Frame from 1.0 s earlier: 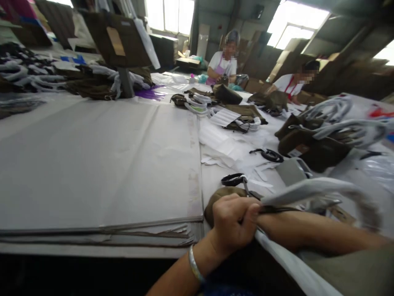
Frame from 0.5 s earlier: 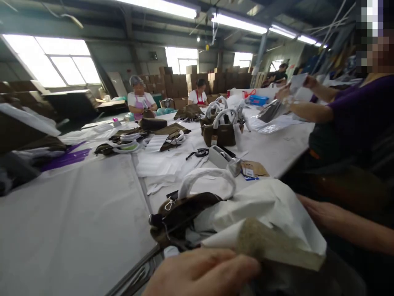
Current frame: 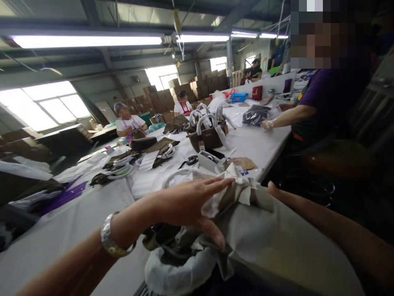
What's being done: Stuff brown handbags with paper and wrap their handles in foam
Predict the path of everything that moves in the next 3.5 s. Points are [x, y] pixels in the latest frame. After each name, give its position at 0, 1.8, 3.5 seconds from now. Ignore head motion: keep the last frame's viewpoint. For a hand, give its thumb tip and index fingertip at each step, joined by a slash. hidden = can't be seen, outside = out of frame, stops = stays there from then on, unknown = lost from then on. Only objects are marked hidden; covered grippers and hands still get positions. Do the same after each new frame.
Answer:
brown handbag with foam-wrapped handles: [175, 245] [175, 245] [189, 207]
crumpled sheet of stuffing paper: [265, 234] [195, 226] hidden
left hand: [223, 254]/[239, 182] [183, 198]/[186, 179] unknown
right hand: [262, 179]/[236, 189] [223, 198]/[189, 216] [197, 203]/[190, 199]

